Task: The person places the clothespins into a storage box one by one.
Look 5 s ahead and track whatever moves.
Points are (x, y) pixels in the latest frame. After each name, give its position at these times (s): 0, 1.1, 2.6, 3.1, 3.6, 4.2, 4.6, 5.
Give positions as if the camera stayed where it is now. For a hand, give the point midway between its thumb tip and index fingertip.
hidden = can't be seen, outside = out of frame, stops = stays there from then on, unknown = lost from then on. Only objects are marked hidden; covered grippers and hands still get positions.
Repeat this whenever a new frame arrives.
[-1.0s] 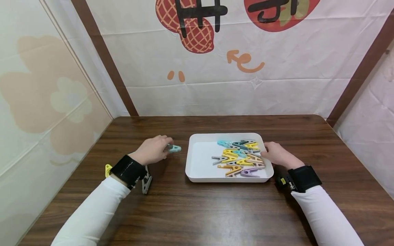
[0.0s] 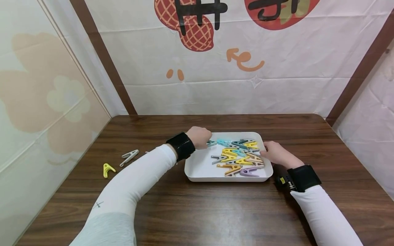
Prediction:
pink clothespin: hidden (152, 151) (159, 155) (160, 150) (179, 135) (204, 141) (205, 147) (205, 146)
left hand: (199, 143) (208, 137) (150, 154) (151, 151) (170, 137) (195, 143) (195, 148) (194, 147)

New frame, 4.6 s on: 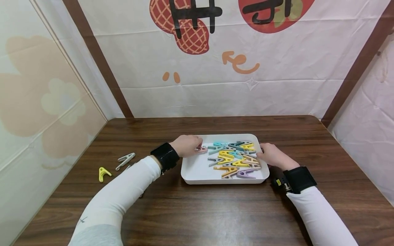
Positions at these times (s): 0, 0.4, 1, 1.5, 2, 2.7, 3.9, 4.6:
light gray clothespin: (126, 160) (126, 160) (126, 160) (126, 160) (126, 160) (127, 158) (175, 138) (201, 152)
left hand: (192, 150) (190, 150) (189, 147) (184, 140) (139, 137) (119, 160) (166, 140) (191, 153)

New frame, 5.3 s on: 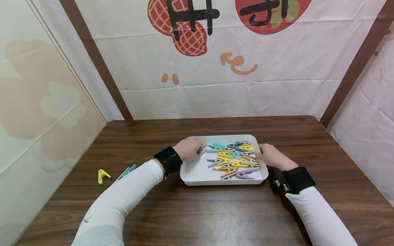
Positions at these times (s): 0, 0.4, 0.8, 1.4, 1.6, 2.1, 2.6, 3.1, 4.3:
yellow clothespin: (103, 175) (103, 175) (103, 175) (103, 175) (103, 175) (102, 172) (103, 173) (117, 163) (205, 153)
left hand: (191, 154) (192, 154) (182, 145) (117, 149) (101, 156) (98, 177) (96, 180) (110, 167) (195, 156)

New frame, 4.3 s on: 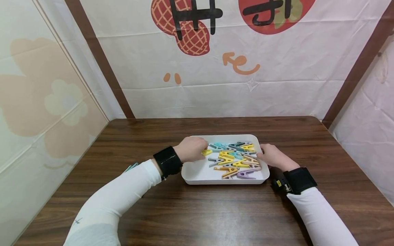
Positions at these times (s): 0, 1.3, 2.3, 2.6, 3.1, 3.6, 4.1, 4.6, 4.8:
yellow clothespin: (207, 152) (213, 157) stops
left hand: (197, 155) (203, 158) (183, 149) (156, 148) (129, 162) (129, 165) (130, 166) (130, 164) (131, 161)

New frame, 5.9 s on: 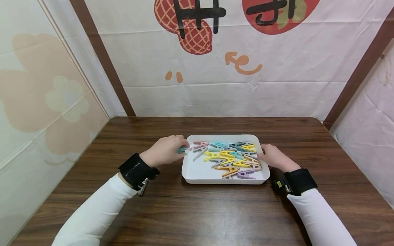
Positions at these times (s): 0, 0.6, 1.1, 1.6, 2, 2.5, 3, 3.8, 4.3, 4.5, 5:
turquoise clothespin: (182, 150) (202, 163) (200, 163) (200, 162) (200, 160) (199, 160) (195, 160) stops
mint green clothespin: (122, 176) (122, 176) (122, 176) (122, 176) (122, 176) (122, 176) (122, 176) (122, 176) (124, 173) (124, 172) (126, 165)
left hand: (178, 151) (196, 166) (192, 167) (193, 162) (192, 160) (191, 159) (165, 149) (121, 170) (118, 175) (118, 175) (120, 169)

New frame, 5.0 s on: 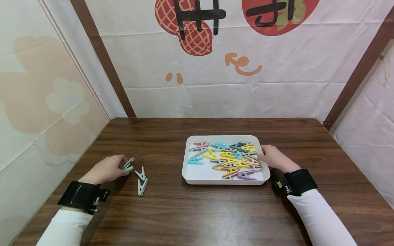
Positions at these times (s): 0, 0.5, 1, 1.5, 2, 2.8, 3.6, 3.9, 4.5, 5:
mint green clothespin: (127, 166) (154, 154) (190, 154) (205, 166) (205, 169) (206, 166) (203, 165) stops
left hand: (120, 169) (148, 156) (184, 156) (198, 168) (196, 169) (196, 164) (193, 159) (173, 150) (140, 160) (131, 170)

